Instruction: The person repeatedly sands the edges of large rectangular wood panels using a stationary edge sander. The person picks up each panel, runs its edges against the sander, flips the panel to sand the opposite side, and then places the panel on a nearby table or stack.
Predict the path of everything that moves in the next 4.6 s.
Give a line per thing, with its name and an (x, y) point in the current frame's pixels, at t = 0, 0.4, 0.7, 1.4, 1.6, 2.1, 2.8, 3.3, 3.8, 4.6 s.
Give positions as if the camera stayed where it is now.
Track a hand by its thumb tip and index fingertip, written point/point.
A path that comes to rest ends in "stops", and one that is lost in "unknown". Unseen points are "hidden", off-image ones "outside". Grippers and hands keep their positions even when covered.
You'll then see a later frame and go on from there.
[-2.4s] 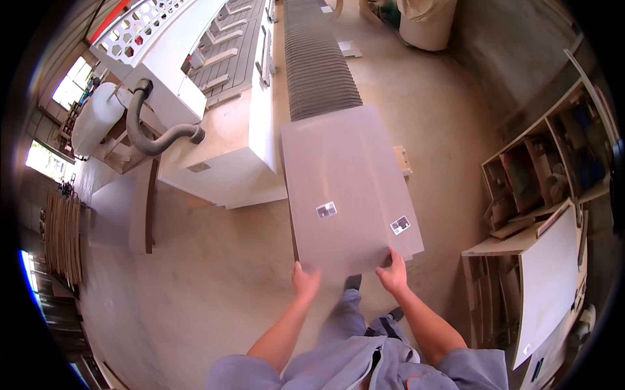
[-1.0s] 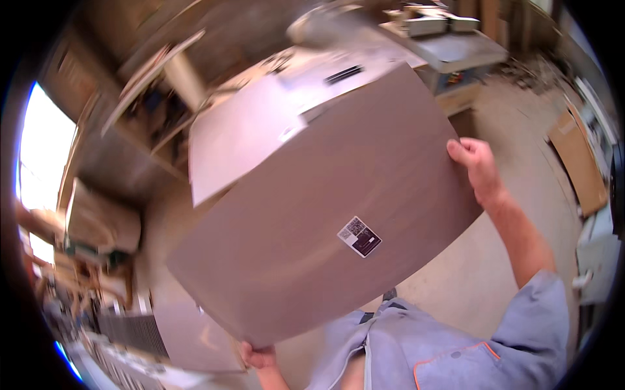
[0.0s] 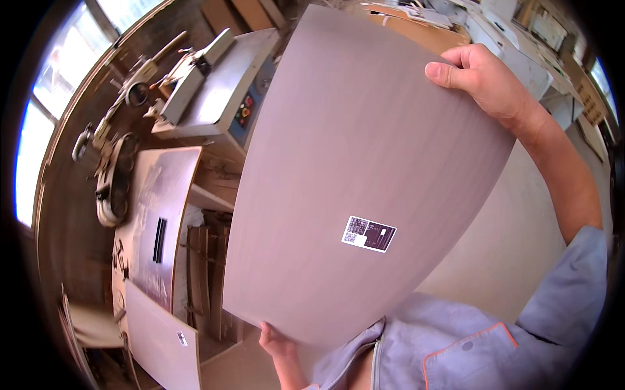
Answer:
gray-brown rectangular wood panel with label: (356, 175) (379, 176) (369, 180) (292, 106) (299, 79) (288, 30) (294, 8) (284, 20) outside outside
left hand: (261, 323)/(267, 306) (241, 280)/(251, 267) (234, 263)/(246, 245) (192, 148)/(205, 126) (220, 101)/(230, 95) (255, 42)/(259, 39) outside (231, 37)/(224, 55) outside/(229, 7) outside
right hand: (427, 71)/(442, 92) (477, 98)/(483, 122) (496, 139)/(494, 154) (424, 145)/(417, 148) (419, 123)/(412, 125) (395, 68)/(384, 67) (334, 10)/(319, 17) outside/(313, 2) outside outside

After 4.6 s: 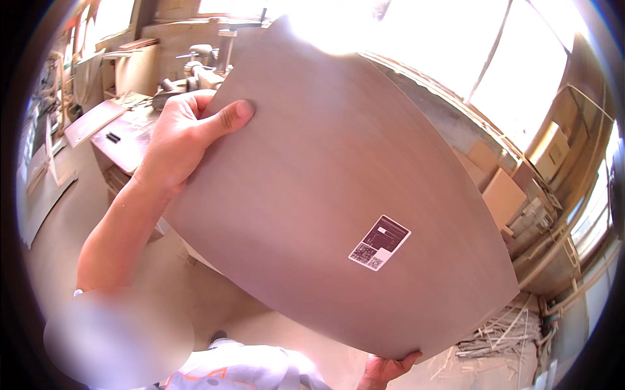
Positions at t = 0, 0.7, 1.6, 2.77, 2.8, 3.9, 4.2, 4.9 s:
gray-brown rectangular wood panel with label: (337, 195) (233, 194) (253, 266) (278, 248) (278, 247) (264, 239) (261, 237) (244, 234)
left hand: (254, 106)/(246, 116) (137, 143)/(133, 160) (188, 324)/(192, 329) (251, 279)/(228, 277) (260, 268)/(237, 261) (274, 211)/(256, 198) (270, 210)/(253, 197) (258, 205)/(242, 192)
right hand: (420, 351)/(416, 331) (378, 282)/(363, 270) (307, 250)/(308, 261) (301, 229)/(302, 211) (301, 229)/(302, 211) (287, 225)/(288, 206) (283, 224)/(284, 205) unknown

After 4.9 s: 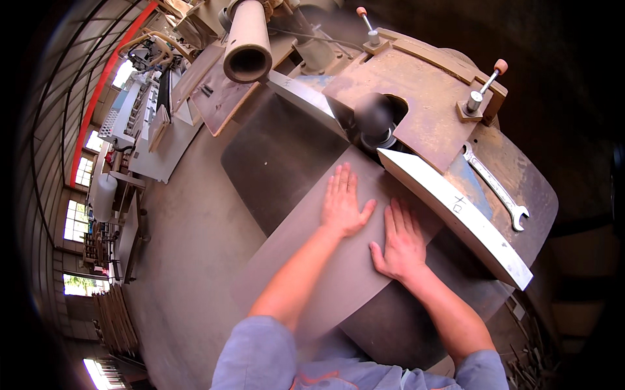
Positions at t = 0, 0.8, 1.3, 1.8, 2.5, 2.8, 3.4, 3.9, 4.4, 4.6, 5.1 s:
gray-brown rectangular wood panel with label: (327, 253) (306, 236) (296, 226) (287, 210) (279, 197) (269, 188) (262, 183) (256, 188) (204, 182) (163, 160) (153, 132)
left hand: (373, 201)/(351, 171) (357, 186)/(337, 158) (345, 174)/(325, 147) (332, 163)/(314, 137) (319, 151)/(302, 128) (310, 142)/(294, 120) (280, 162)/(268, 141) (239, 193)/(238, 205) (186, 200)/(185, 214) (157, 183)/(160, 196) (148, 165)/(143, 167)

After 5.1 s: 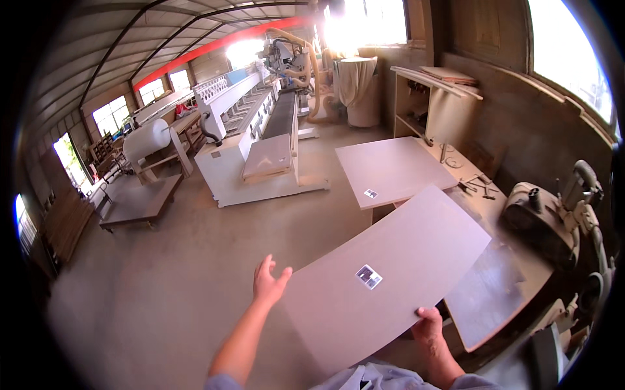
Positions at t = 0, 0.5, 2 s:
gray-brown rectangular wood panel with label: (386, 273) (392, 199) (377, 157)
left hand: (289, 273)/(269, 258) (344, 240)/(344, 243) (248, 197)/(241, 199)
right hand: (420, 311)/(416, 296) (419, 228)/(418, 226) (296, 185)/(301, 182)

